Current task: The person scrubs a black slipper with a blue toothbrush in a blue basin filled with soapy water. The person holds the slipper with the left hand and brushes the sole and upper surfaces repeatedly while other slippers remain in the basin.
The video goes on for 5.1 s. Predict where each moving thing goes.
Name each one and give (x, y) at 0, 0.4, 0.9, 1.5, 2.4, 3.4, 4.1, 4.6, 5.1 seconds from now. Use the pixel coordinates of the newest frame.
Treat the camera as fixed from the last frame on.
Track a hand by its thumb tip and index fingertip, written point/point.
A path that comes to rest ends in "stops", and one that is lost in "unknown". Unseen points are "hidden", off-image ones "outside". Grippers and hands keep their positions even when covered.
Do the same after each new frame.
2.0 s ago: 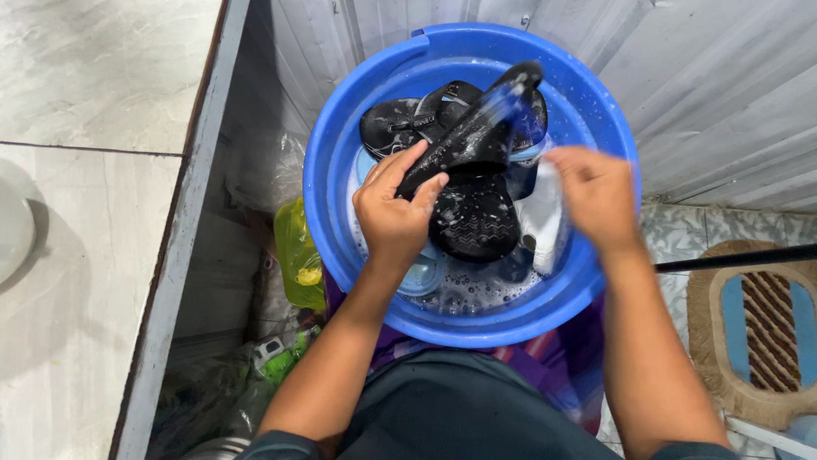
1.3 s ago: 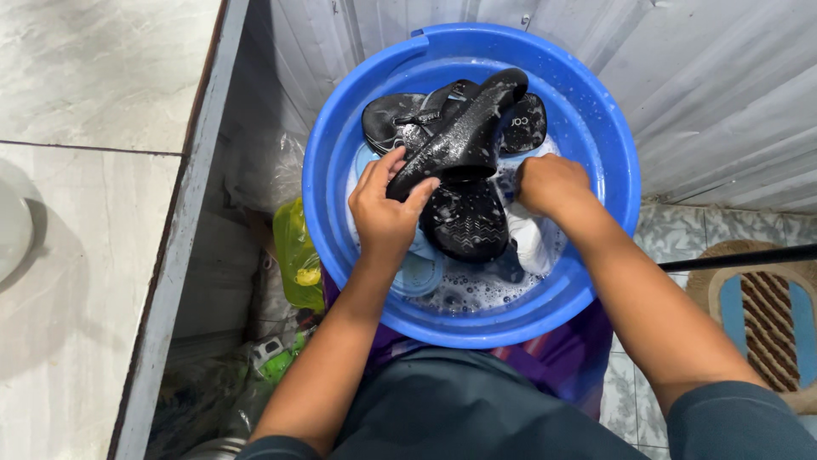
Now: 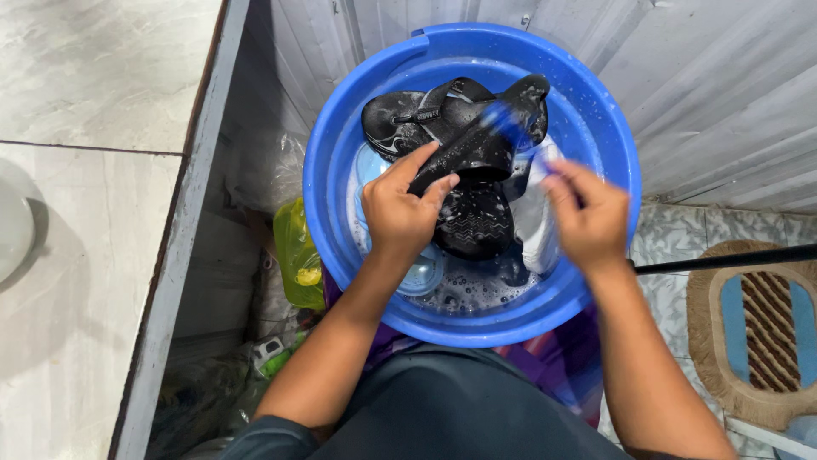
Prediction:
blue toothbrush: (527, 147) (529, 152) (503, 173) (552, 140) (519, 172) (524, 162) (530, 175) (538, 168) (511, 180)
left hand: (454, 178)/(432, 143) (450, 181)/(429, 145) (447, 182)/(426, 147) (449, 183)/(427, 150) (433, 185)/(418, 155) (419, 181)/(417, 161) (413, 180)/(421, 168) (411, 179)/(429, 168) (411, 173)/(435, 166)
right hand: (546, 178)/(552, 161) (551, 180)/(554, 164) (527, 199)/(530, 183) (563, 169)/(568, 154) (546, 199)/(550, 185) (546, 188)/(550, 175) (556, 198)/(559, 186) (561, 189)/(567, 178) (539, 197)/(543, 189)

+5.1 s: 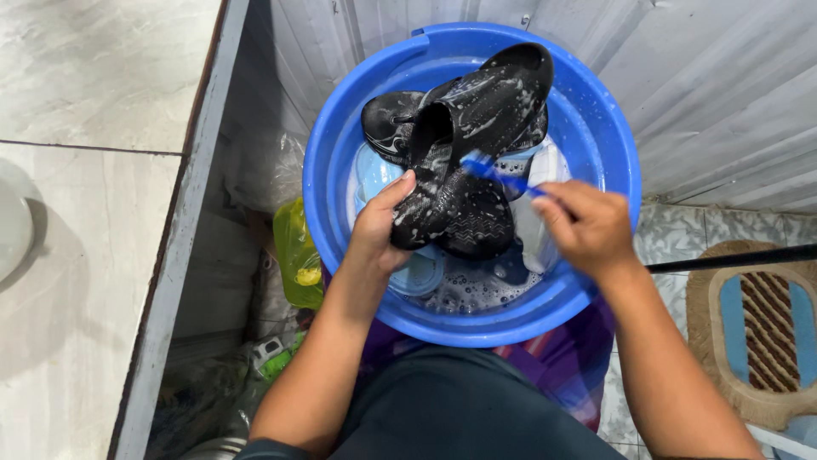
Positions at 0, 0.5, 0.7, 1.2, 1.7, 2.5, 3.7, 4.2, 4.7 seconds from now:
black slide slipper: (470, 141) (469, 137) (468, 140) (466, 133) (472, 141) (471, 151) (471, 146) (465, 148) (457, 151)
blue toothbrush: (512, 181) (520, 173) (587, 114) (464, 235) (572, 117) (590, 112) (487, 164) (498, 149) (513, 143)
left hand: (411, 174)/(435, 167) (414, 177)/(438, 181) (416, 176)/(437, 187) (412, 174)/(436, 179) (419, 175)/(446, 179) (433, 192)/(409, 155) (441, 189)/(412, 154) (445, 181)/(386, 132) (436, 184)/(377, 138)
right hand: (540, 198)/(544, 190) (543, 195)/(549, 184) (600, 138)/(603, 133) (506, 232)/(506, 225) (583, 145)/(582, 141) (599, 141)/(594, 146) (513, 195)/(510, 192) (513, 180)/(510, 174) (527, 174)/(526, 165)

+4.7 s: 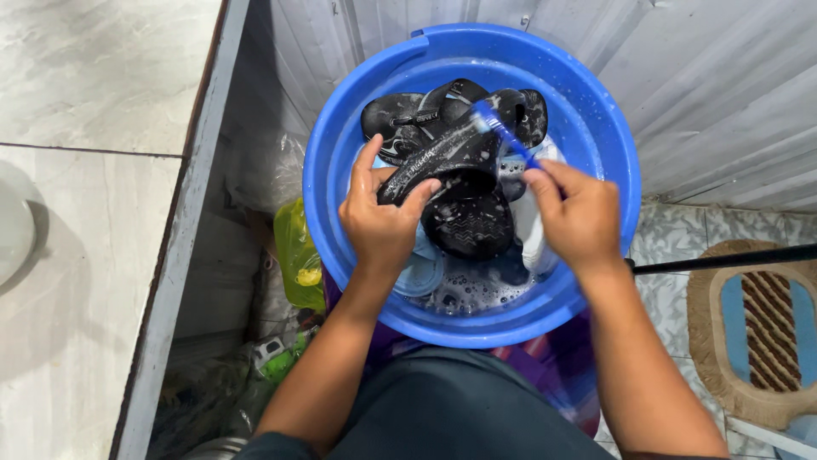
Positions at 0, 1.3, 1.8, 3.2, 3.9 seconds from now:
black slide slipper: (457, 151) (466, 151) (468, 145) (467, 125) (431, 115)
blue toothbrush: (513, 142) (517, 175) (516, 182) (485, 162) (455, 210)
left hand: (436, 183)/(378, 137) (401, 172)/(388, 156) (395, 169)/(391, 162) (405, 174)/(412, 163) (379, 175)/(378, 158)
right hand: (527, 174)/(526, 165) (539, 204)/(535, 192) (535, 210)/(538, 196) (504, 192)/(508, 188) (482, 239)/(479, 239)

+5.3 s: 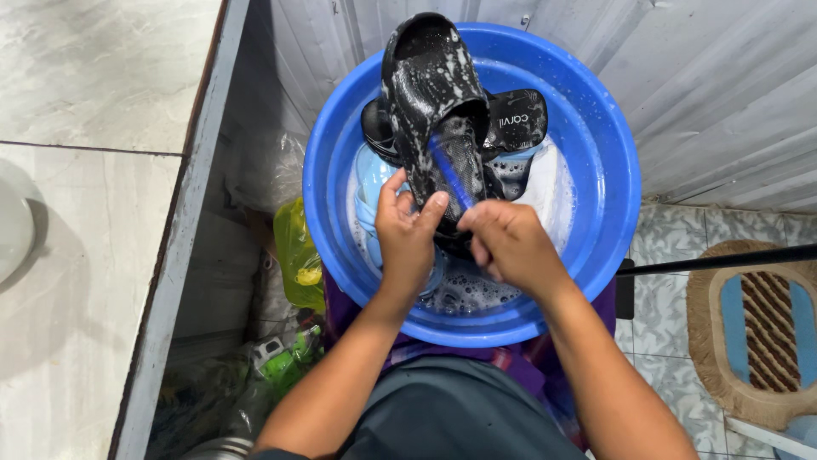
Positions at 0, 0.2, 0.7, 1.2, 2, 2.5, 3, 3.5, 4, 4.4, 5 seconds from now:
black slide slipper: (437, 123) (450, 129) (429, 121) (394, 107) (452, 118) (484, 150) (485, 160) (469, 181) (448, 173) (456, 163) (464, 144)
blue toothbrush: (451, 176) (482, 157) (457, 200) (458, 210) (513, 186) (585, 138) (582, 140) (571, 148) (587, 132) (568, 136) (476, 185)
left hand: (440, 196)/(411, 167) (455, 205)/(426, 174) (434, 190)/(404, 162) (392, 163)/(380, 143) (402, 164)/(430, 155) (423, 179)/(450, 174) (424, 198)/(425, 151) (408, 210)/(413, 161) (403, 214)/(400, 157) (412, 213)/(409, 158) (437, 192)/(413, 155)
right hand: (475, 218)/(465, 234) (491, 183)/(476, 197) (493, 236)/(480, 248) (502, 242)/(485, 247) (544, 228)/(538, 243) (602, 187)/(589, 210) (618, 173)/(614, 184) (610, 171)/(607, 177) (618, 175)/(600, 187) (594, 177)/(582, 196) (521, 215)/(525, 220)

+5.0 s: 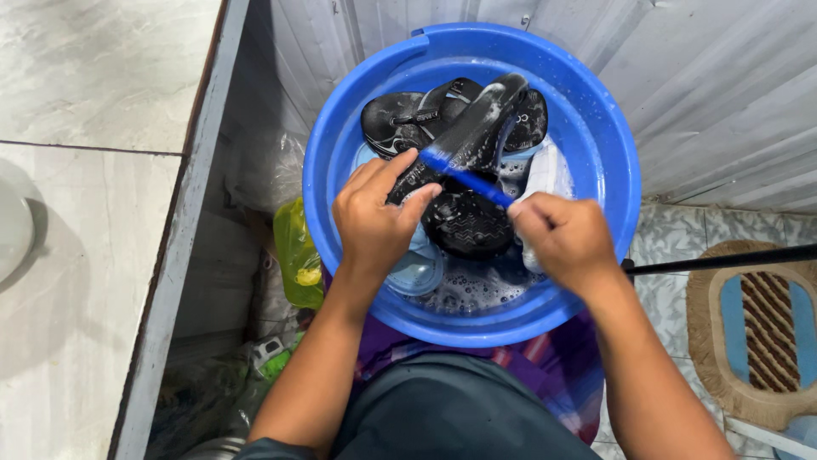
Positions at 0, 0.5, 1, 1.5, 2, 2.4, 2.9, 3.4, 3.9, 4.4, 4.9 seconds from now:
black slide slipper: (462, 141) (461, 144) (463, 139) (452, 145) (451, 139) (433, 167) (435, 157) (459, 145) (459, 139) (468, 133) (468, 138)
blue toothbrush: (475, 183) (443, 211) (458, 200) (522, 142) (565, 129) (528, 198) (567, 188) (491, 176) (488, 172) (513, 159) (550, 137)
white slipper with skull print: (545, 185) (545, 185) (545, 185) (545, 185) (545, 185) (545, 185) (554, 210) (544, 212) stops
left hand: (436, 190)/(411, 152) (440, 184)/(393, 132) (441, 176)/(373, 121) (432, 178)/(382, 135) (418, 174)/(384, 150) (392, 182)/(358, 170) (401, 232)/(390, 161) (407, 205)/(389, 170) (413, 198)/(396, 166) (412, 195)/(405, 169) (426, 200)/(407, 170)
right hand: (520, 212)/(524, 218) (486, 237)/(489, 246) (492, 224)/(497, 229) (552, 178)/(549, 202) (589, 162)/(581, 171) (547, 204)/(544, 200) (605, 200)/(602, 194) (538, 206)/(531, 193) (532, 205)/(526, 188) (544, 209)/(540, 196) (566, 188)/(556, 184)

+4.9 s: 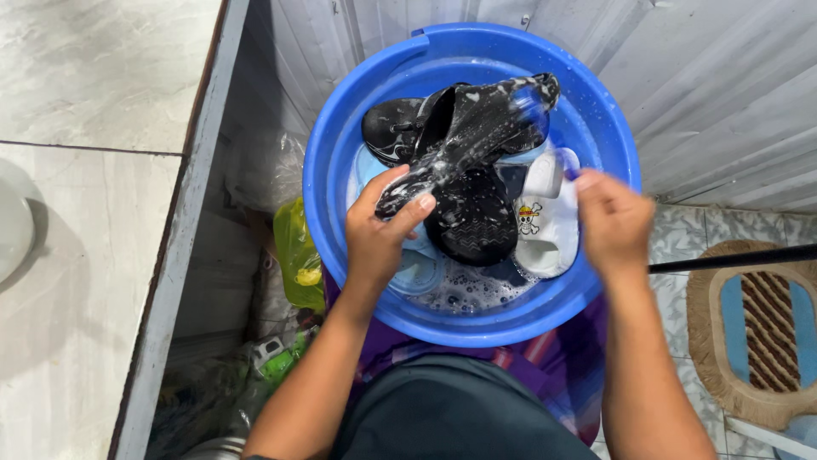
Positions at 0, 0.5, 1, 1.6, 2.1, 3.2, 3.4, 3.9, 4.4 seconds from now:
black slide slipper: (470, 138) (472, 134) (478, 130) (472, 130) (492, 158) (456, 155) (460, 165) (440, 149) (434, 144)
blue toothbrush: (551, 137) (538, 145) (548, 152) (556, 139) (642, 91) (547, 155) (517, 176) (528, 157) (508, 170)
left hand: (428, 200)/(409, 169) (435, 201)/(408, 168) (445, 217)/(405, 167) (447, 232)/(408, 173) (446, 233)/(413, 174) (390, 205)/(371, 168) (401, 210)/(383, 174) (389, 196)/(365, 164) (390, 189)/(364, 160)
right hand: (568, 188)/(558, 184) (566, 189)/(556, 188) (580, 187)/(567, 189) (596, 180)/(580, 192) (585, 130)/(590, 148) (562, 195)/(555, 228) (542, 204)/(541, 235) (541, 195)/(526, 204) (527, 199)/(513, 214)

